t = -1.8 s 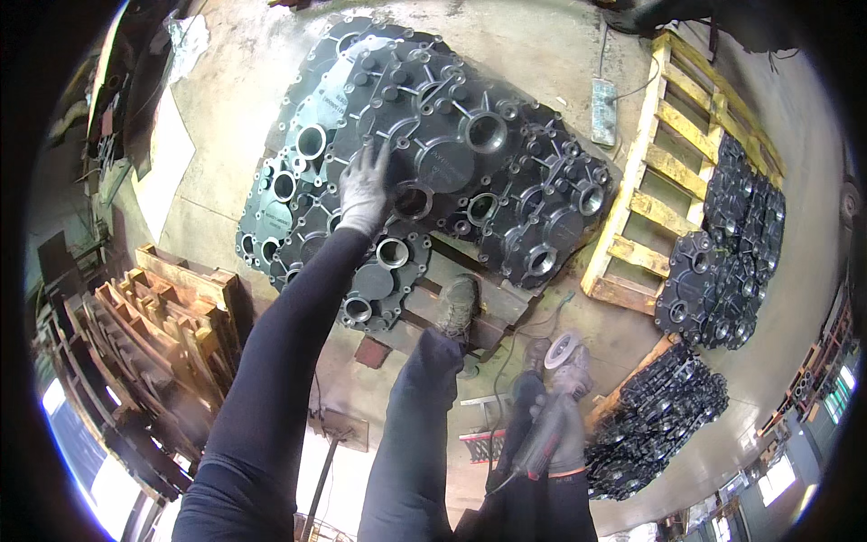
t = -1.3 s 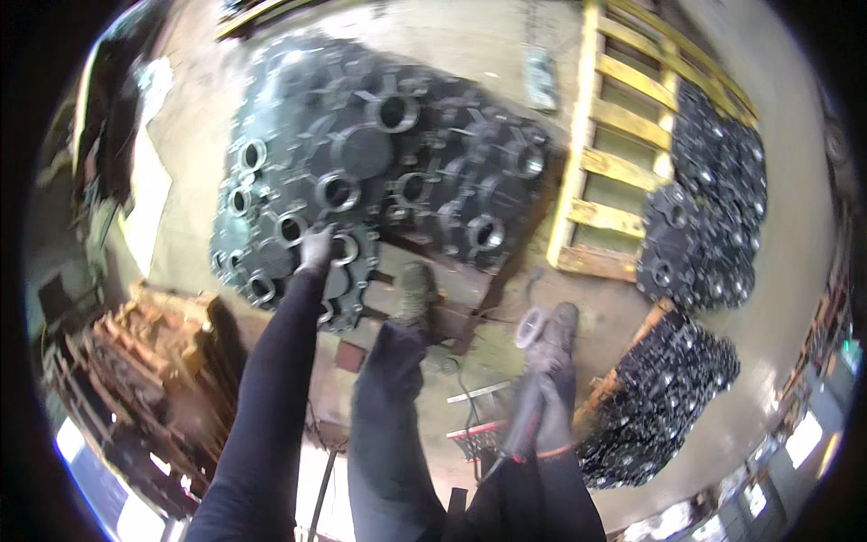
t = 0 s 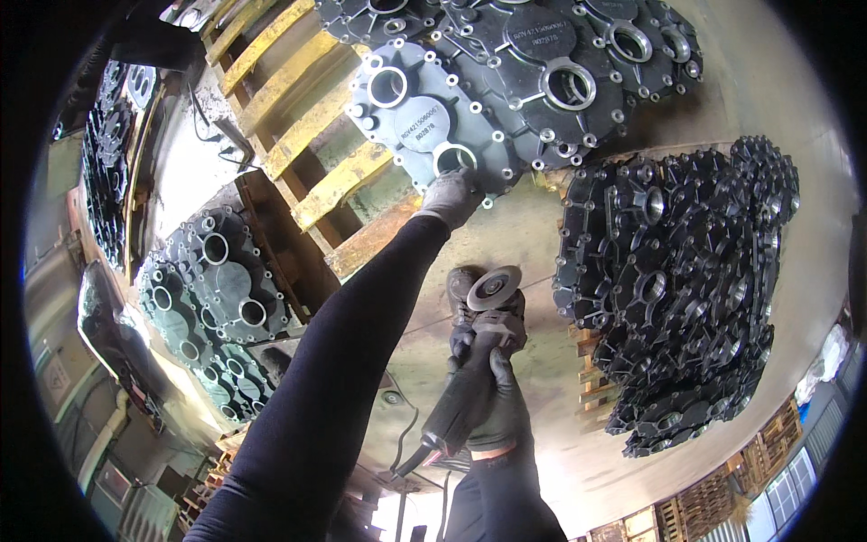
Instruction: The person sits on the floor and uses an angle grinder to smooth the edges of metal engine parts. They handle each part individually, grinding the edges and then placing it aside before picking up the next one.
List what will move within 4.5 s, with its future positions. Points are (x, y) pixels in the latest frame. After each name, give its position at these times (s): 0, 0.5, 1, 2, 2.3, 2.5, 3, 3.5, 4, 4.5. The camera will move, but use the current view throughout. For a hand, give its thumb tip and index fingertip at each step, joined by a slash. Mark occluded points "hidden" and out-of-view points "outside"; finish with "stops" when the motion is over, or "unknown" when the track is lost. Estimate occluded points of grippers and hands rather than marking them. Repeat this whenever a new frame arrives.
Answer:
angle grinder: (475, 373) (486, 362) (468, 374) (352, 428) (305, 442) (306, 433) (316, 456) (337, 468) (336, 464) (324, 433)
gray oval metal engine cover: (424, 123) (424, 127) (311, 254) (304, 393) (317, 377) (317, 378) (309, 378) (311, 367) (324, 374) (317, 408)
left hand: (485, 195)/(479, 178) (490, 179)/(468, 173) (304, 265)/(313, 257) (340, 420)/(334, 418) (348, 407)/(345, 405) (344, 407)/(344, 403) (329, 391)/(321, 386) (315, 355)/(305, 351) (333, 367)/(328, 359) (334, 441)/(326, 431)
right hand: (499, 352)/(477, 340) (509, 345)/(484, 331) (478, 349)/(450, 339) (335, 416)/(339, 409) (286, 438)/(292, 420) (288, 433)/(295, 414) (296, 461)/(291, 440) (319, 474)/(312, 456) (318, 472)/(316, 453) (298, 438)/(310, 418)

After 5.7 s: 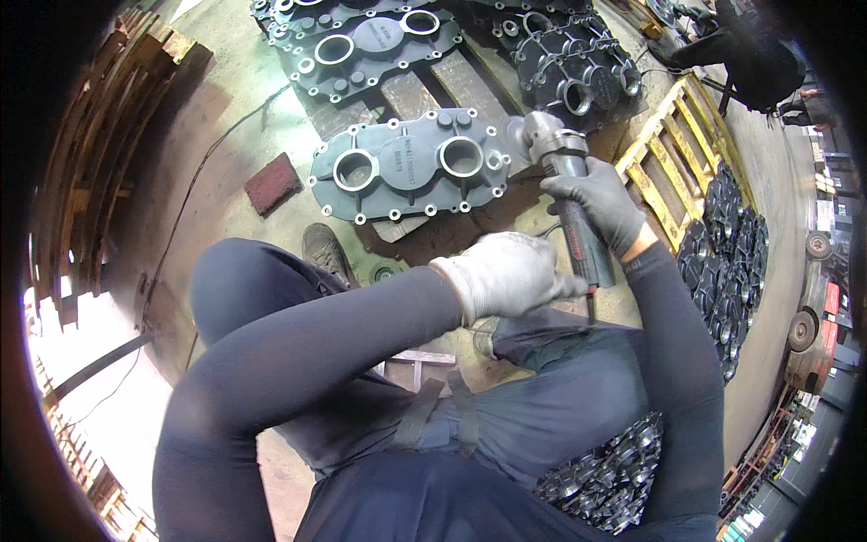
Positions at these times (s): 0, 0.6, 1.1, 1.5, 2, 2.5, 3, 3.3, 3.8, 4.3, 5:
angle grinder: (569, 196) (547, 181) (541, 199) (557, 178) (556, 172) (554, 209) (550, 199) (536, 194) (508, 174) (500, 198) (515, 173)
left hand: (568, 298)/(544, 276) (494, 338)/(488, 327) (489, 339)/(487, 324) (491, 336)/(488, 322) (491, 328)/(489, 309) (494, 333)/(490, 320) (496, 323)/(492, 314) (498, 328)/(494, 321) (497, 326)/(497, 315) (498, 332)/(500, 318) (485, 320)/(484, 312)
right hand: (546, 184)/(553, 173) (532, 186)/(546, 165) (542, 206)/(544, 177) (544, 188)/(560, 167) (536, 175)/(546, 164) (539, 182)/(537, 199) (540, 172)/(531, 186) (513, 177)/(521, 182) (480, 163)/(492, 167) (499, 214)/(502, 182) (491, 173)/(511, 158)

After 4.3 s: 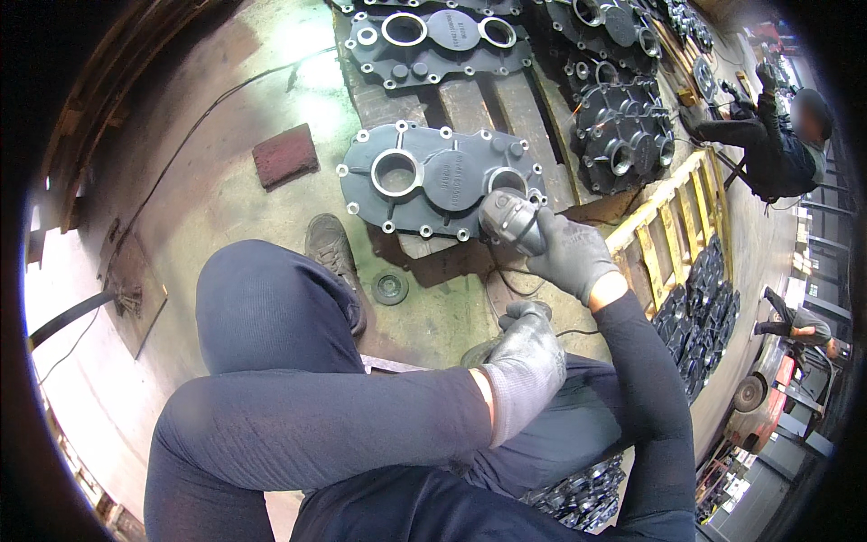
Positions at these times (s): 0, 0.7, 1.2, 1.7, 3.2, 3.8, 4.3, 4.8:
angle grinder: (539, 241) (556, 219) (549, 269) (515, 250) (421, 186) (449, 223) (439, 215) (489, 235)
left hand: (521, 374)/(520, 359) (512, 362)/(510, 353) (520, 386)/(516, 373) (519, 404)/(527, 393) (584, 408)/(585, 401) (567, 409)/(567, 402) (568, 403)/(564, 397) (581, 411)/(577, 405)
right hand: (535, 257)/(544, 225) (539, 215)/(552, 200) (543, 254)/(538, 259) (496, 248)/(509, 241) (392, 193)/(418, 164) (450, 241)/(452, 200) (452, 229)/(440, 182) (487, 260)/(491, 213)

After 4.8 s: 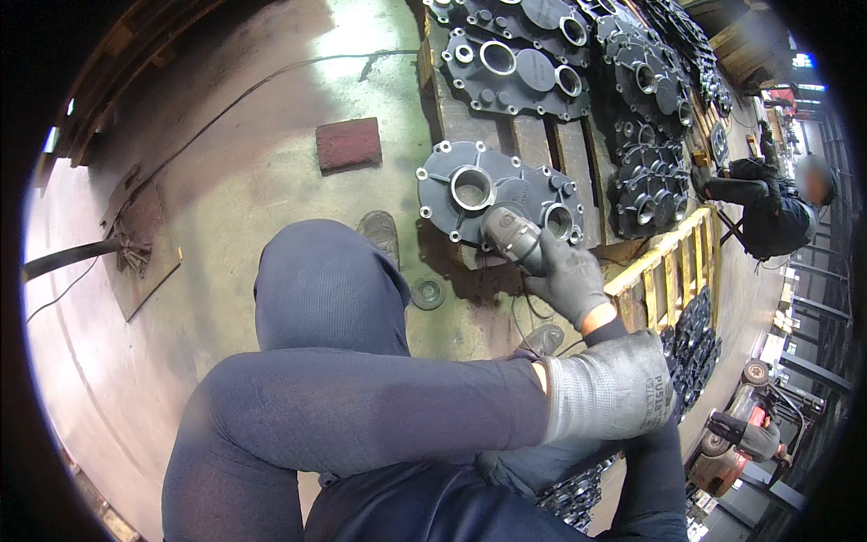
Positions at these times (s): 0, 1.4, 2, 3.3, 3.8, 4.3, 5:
angle grinder: (538, 257) (473, 274) (552, 333) (544, 317) (569, 322) (567, 318) (567, 313)
left hand: (618, 406)/(613, 402) (601, 415)/(601, 405) (582, 446)/(578, 442) (572, 433)/(568, 419) (569, 427)/(565, 417) (574, 422)/(570, 412) (573, 417)/(575, 405)
right hand: (532, 279)/(542, 238) (471, 272)/(472, 263) (539, 336)/(557, 324) (532, 326)/(550, 311) (557, 322)/(571, 315) (558, 315)/(569, 311) (558, 313)/(571, 309)

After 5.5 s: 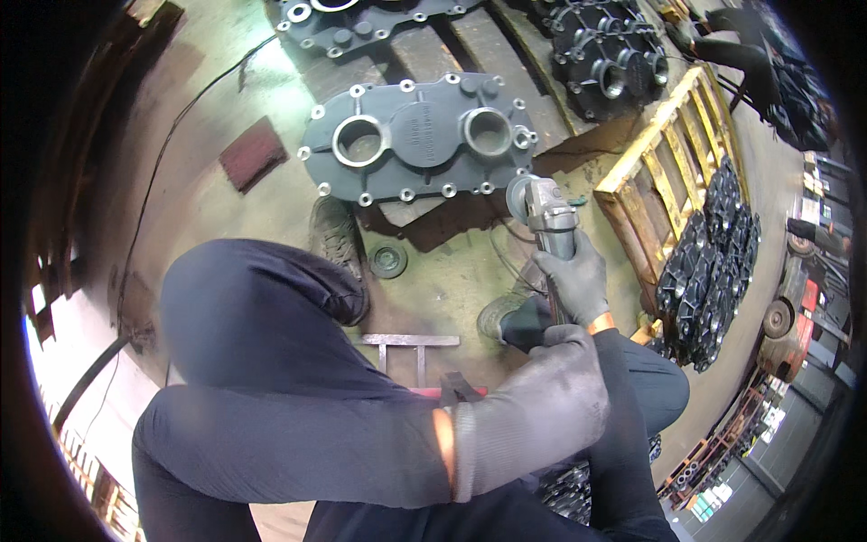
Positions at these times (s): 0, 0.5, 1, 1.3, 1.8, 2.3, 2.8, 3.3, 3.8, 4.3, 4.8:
angle grinder: (555, 244) (506, 264) (496, 255) (492, 254) (499, 259) (490, 252) (535, 259) (526, 258) (505, 265) (459, 255) (463, 260)
left hand: (555, 409)/(550, 390) (561, 412)/(562, 392) (567, 410)/(573, 390) (555, 402)/(563, 372) (556, 401)/(560, 377) (551, 405)/(561, 389) (547, 414)/(546, 398) (551, 404)/(548, 393) (579, 407)/(580, 391) (599, 426)/(605, 414) (589, 424)/(595, 412)
right hand: (537, 255)/(558, 236) (490, 279)/(510, 248) (480, 270)/(501, 236) (478, 270)/(500, 234) (483, 277)/(505, 243) (473, 272)/(496, 237) (515, 272)/(539, 253) (511, 271)/(533, 245) (488, 280)/(506, 249) (444, 273)/(464, 239) (445, 274)/(467, 236)

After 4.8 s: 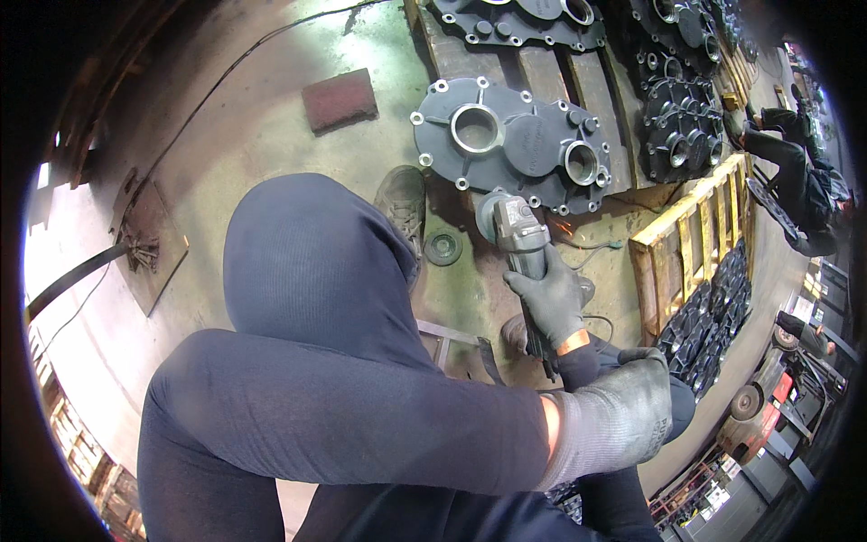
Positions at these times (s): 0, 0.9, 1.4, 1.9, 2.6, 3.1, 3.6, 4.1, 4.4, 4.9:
angle grinder: (527, 264) (490, 260) (490, 255) (480, 245) (451, 228) (455, 221) (459, 254) (530, 274) (535, 264) (530, 258)
left hand: (623, 425)/(627, 416) (602, 432)/(604, 425) (593, 428)/(591, 418) (599, 444)/(594, 430) (633, 446)/(636, 433) (621, 443)/(629, 422) (601, 438)/(602, 423) (584, 425)/(594, 403) (584, 426)/(598, 399) (583, 427)/(581, 410)
right hand: (510, 272)/(533, 244) (471, 276)/(495, 247) (472, 267)/(498, 237) (464, 263)/(488, 226) (435, 245)/(463, 204) (435, 238)/(462, 202) (437, 266)/(464, 233) (506, 286)/(532, 263) (517, 276)/(545, 252) (514, 270)/(545, 246)

